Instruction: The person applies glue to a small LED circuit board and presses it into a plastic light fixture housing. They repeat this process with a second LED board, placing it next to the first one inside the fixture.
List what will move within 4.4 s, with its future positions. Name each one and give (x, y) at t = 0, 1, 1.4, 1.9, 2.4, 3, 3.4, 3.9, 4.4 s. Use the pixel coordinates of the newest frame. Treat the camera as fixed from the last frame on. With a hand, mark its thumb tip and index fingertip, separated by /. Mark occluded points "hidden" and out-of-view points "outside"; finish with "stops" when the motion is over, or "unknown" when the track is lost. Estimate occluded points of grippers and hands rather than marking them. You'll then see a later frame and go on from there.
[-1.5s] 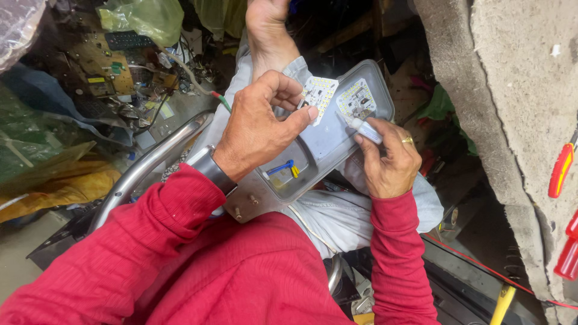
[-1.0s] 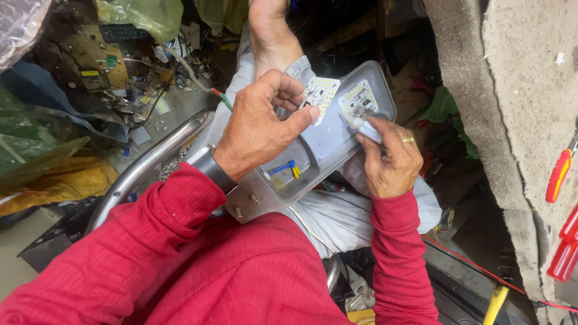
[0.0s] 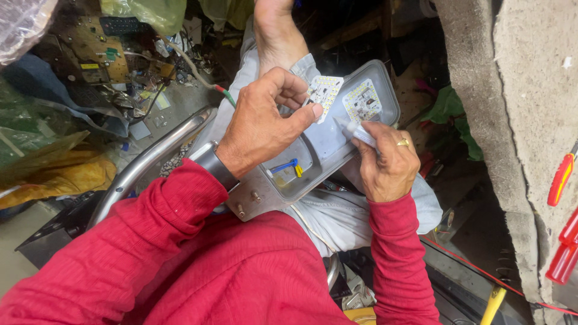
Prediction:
small white glue bottle: (362, 135) (355, 153) (351, 148) (362, 161) (378, 149) (373, 144) (369, 150) (371, 132) (353, 142)
right hand: (356, 140)/(367, 125) (348, 157)/(358, 142) (344, 152)/(355, 137) (356, 162)/(366, 150) (372, 153)/(384, 141) (366, 147)/(378, 135) (362, 155)/(374, 142) (362, 134)/(376, 121) (345, 145)/(357, 131)

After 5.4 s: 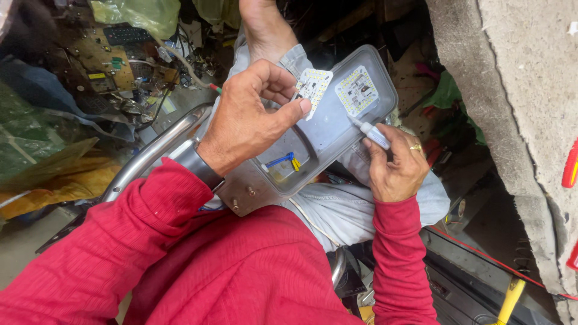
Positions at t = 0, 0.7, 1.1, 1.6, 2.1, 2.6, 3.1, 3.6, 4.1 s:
white LED circuit board: (311, 91) (313, 91) (312, 92) (293, 92) (294, 89) (295, 98) (311, 118) (310, 112) (305, 110)
small white glue bottle: (376, 136) (357, 153) (373, 144) (352, 144) (350, 135) (331, 137) (387, 163) outside (572, 95)
left hand: (307, 105)/(291, 83) (307, 107)/(291, 85) (309, 106)/(293, 84) (290, 105)/(274, 86) (290, 105)/(272, 84) (289, 110)/(275, 93) (305, 134)/(294, 105) (304, 128)/(291, 101) (300, 128)/(287, 99)
right hand: (368, 141)/(381, 127) (352, 158)/(363, 143) (366, 147)/(379, 134) (348, 149)/(357, 134) (346, 140)/(355, 126) (326, 142)/(338, 125) (378, 164)/(393, 147) outside (577, 127)/(577, 141)

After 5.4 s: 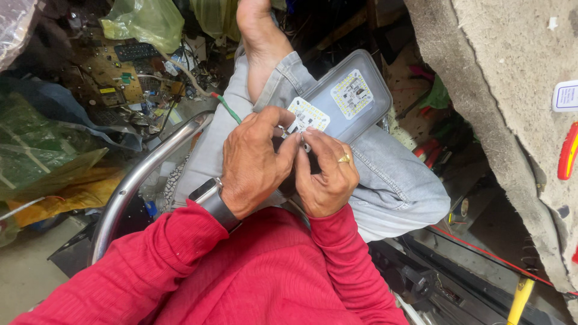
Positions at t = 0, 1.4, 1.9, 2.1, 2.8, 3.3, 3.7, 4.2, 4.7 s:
white LED circuit board: (305, 120) (327, 124) (327, 120) stops
left hand: (297, 137)/(290, 121) (267, 133)/(268, 118) (270, 133)/(274, 116) (270, 135)/(273, 116) (270, 135)/(275, 117) (270, 135)/(275, 117) (270, 137)/(274, 119) (300, 121)/(277, 103) (321, 124)/(278, 127)
right hand: (303, 148)/(308, 134) (326, 140)/(354, 143) (328, 136)/(355, 138) (328, 134)/(353, 133) (325, 132)/(333, 124) (323, 135)/(322, 127) (324, 134)/(334, 125) (336, 132)/(343, 124) (339, 132)/(346, 125)

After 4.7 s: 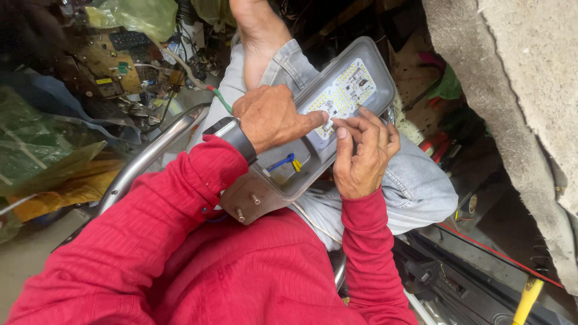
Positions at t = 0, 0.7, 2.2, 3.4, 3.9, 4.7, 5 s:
left hand: (322, 119)/(277, 123) (321, 119)/(277, 116) (317, 118)/(277, 116) (315, 102)/(292, 104) (315, 102)/(290, 104) (314, 102)/(293, 107) (318, 101)/(294, 109)
right hand: (341, 129)/(348, 121) (347, 100)/(400, 86) (339, 101)/(387, 67) (339, 102)/(388, 70) (334, 118)/(388, 68) (335, 116)/(386, 65) (338, 104)/(379, 70)

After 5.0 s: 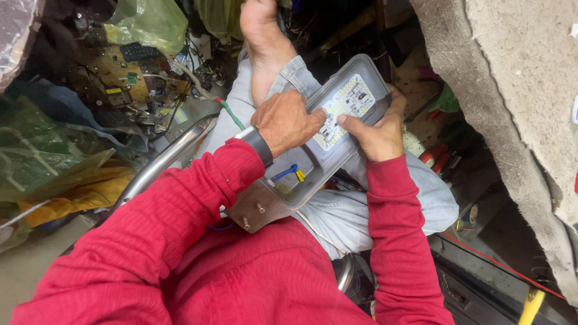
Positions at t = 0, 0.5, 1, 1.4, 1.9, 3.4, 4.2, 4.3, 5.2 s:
left hand: (323, 115)/(299, 122) (321, 115)/(299, 121) (322, 116)/(298, 122) (322, 114)/(298, 121) (323, 114)/(298, 121) (321, 114)/(294, 121) (323, 129)/(302, 121) stops
right hand: (342, 118)/(382, 85) (344, 114)/(381, 85) (342, 114)/(383, 87) (343, 112)/(382, 82) (338, 110)/(385, 84) (335, 132)/(391, 82) (339, 133)/(390, 81) (343, 139)/(387, 86) (331, 146)/(393, 89)

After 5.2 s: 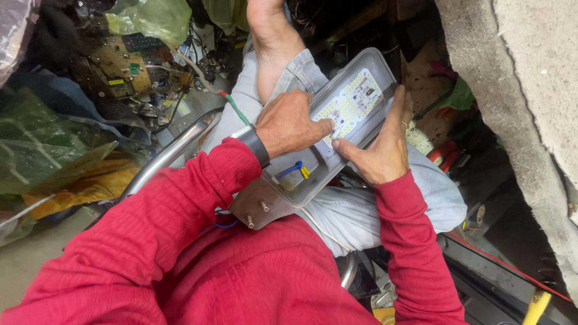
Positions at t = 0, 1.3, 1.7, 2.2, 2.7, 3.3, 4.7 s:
right hand: (338, 144)/(406, 86) (349, 131)/(406, 86) (362, 123)/(396, 87) (351, 109)/(393, 79) (352, 110)/(392, 80) (346, 107)/(393, 80) (350, 126)/(397, 78)

